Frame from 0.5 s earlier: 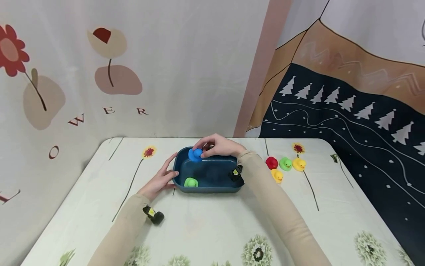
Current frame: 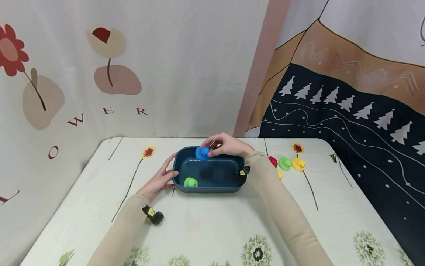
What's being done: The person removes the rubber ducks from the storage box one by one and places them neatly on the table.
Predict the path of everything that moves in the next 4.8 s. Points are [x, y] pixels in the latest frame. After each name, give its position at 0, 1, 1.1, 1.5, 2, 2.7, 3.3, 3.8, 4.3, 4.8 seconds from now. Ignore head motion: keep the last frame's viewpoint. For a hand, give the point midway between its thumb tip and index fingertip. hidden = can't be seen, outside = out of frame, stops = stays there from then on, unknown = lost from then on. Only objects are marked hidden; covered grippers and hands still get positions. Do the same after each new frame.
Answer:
blue rubber duck: [203, 153] [224, 160] [225, 160] [233, 159] [240, 161] [256, 162] [272, 168] [284, 171] [291, 174] [291, 176]
right hand: [198, 152] [220, 158] [222, 158] [229, 158] [237, 159] [254, 160] [269, 167] [281, 169] [288, 172] [288, 175]

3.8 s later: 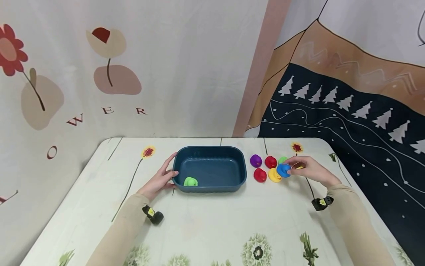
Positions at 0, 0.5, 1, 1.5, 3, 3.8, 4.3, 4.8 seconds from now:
blue rubber duck: [284, 170] [290, 173] stops
right hand: [280, 169] [288, 171] [288, 174] [287, 174] [265, 162] [242, 162] [232, 162] [218, 163]

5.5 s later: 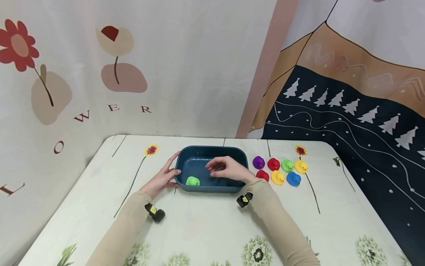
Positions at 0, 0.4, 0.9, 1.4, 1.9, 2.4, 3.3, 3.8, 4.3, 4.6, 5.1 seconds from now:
green rubber duck: [193, 182] [193, 182] [193, 182] [192, 181] [193, 181] [193, 180] [198, 175] [209, 173] [222, 173] [231, 172] [243, 172]
right hand: [203, 171] [195, 174] [189, 179] [188, 182] [189, 182] [189, 180] [195, 173] [206, 172] [220, 172] [229, 171] [241, 171]

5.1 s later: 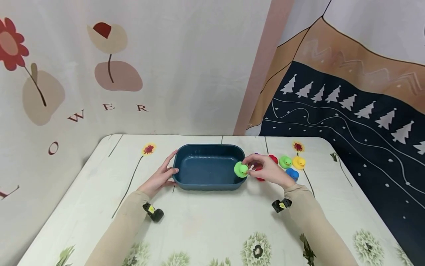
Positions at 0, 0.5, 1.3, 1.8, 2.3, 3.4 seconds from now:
green rubber duck: [241, 170] [250, 170] [270, 169] [281, 171] [295, 168] [307, 176]
right hand: [239, 169] [248, 169] [268, 168] [279, 169] [294, 167] [307, 174]

